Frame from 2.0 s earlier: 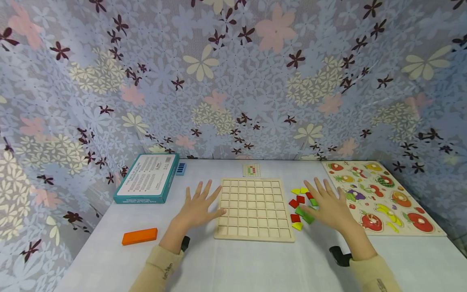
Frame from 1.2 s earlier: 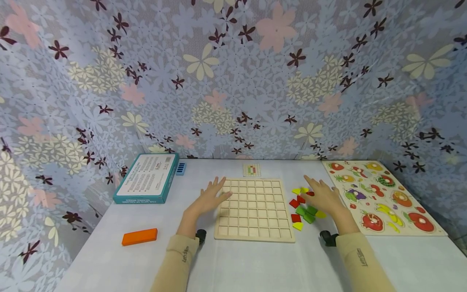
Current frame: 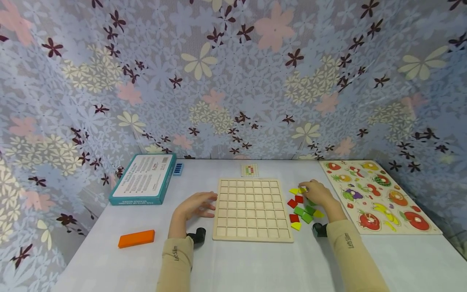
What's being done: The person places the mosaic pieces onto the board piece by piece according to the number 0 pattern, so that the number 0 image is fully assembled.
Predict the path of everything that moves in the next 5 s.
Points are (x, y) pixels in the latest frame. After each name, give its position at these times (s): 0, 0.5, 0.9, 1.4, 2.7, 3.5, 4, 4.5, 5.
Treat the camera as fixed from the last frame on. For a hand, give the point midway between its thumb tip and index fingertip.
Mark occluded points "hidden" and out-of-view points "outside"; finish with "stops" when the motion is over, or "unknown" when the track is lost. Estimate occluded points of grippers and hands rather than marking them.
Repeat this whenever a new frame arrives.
yellow quarter-round mosaic piece: (303, 189) (303, 190) (302, 190) (302, 191) (301, 190) (289, 185) (276, 183) (266, 183) (257, 185)
left hand: (222, 194) (224, 207) stops
right hand: (306, 191) (307, 191) (308, 191) (308, 191) (306, 191) (293, 183) (281, 181) (272, 181) (261, 182)

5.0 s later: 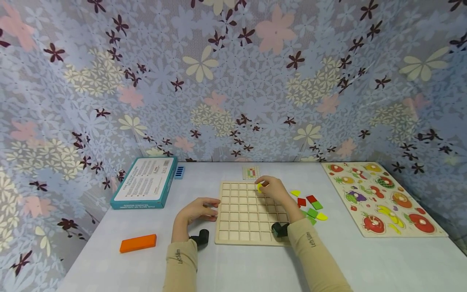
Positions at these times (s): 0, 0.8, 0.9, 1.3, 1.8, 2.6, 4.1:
yellow quarter-round mosaic piece: (259, 187) (250, 191) (249, 190) (246, 191) stops
right hand: (263, 185) (256, 187) (255, 187) (252, 188) (250, 190) (250, 191) (273, 189)

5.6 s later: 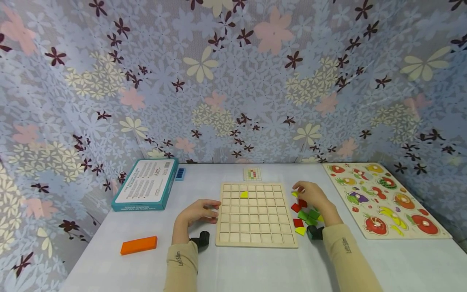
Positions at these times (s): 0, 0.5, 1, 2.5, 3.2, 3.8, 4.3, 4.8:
yellow quarter-round mosaic piece: (295, 194) (295, 194) (297, 195) (273, 190) (264, 191) (261, 193) stops
right hand: (300, 193) (299, 194) (299, 194) (278, 188) (270, 189) (266, 190) stops

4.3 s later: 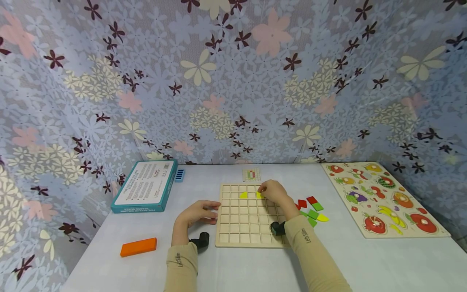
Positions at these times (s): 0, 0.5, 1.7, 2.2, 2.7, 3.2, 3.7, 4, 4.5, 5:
red square mosaic piece: (302, 204) (302, 204) (302, 204) (302, 204) (302, 204) (301, 201) (296, 197) (290, 193) (282, 191) (275, 191)
right hand: (265, 193) (266, 193) (285, 193) (296, 197) (306, 201) (305, 199) (299, 195) (295, 191) (288, 189) (281, 188)

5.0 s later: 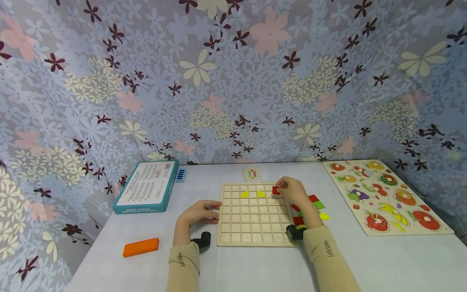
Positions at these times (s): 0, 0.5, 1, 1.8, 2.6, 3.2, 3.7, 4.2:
red square mosaic piece: (276, 190) (268, 190) (258, 189) (253, 193) stops
right hand: (282, 187) (274, 186) (265, 186) (259, 190) (261, 191) (266, 190) (279, 191) (290, 193)

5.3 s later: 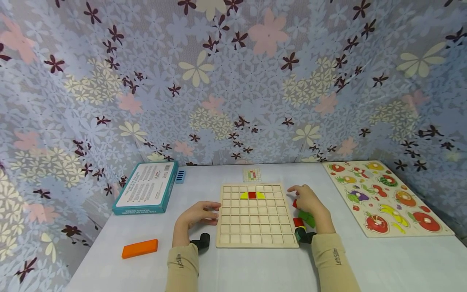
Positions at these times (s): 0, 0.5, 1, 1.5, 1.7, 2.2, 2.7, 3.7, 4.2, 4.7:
red square mosaic piece: (296, 204) (292, 196) (283, 192) (276, 193) (271, 195) (263, 199) (262, 201) stops
right hand: (299, 198) (295, 193) (290, 192) (281, 191) (277, 192) (271, 196) (270, 198) (271, 200) (273, 198) (281, 195)

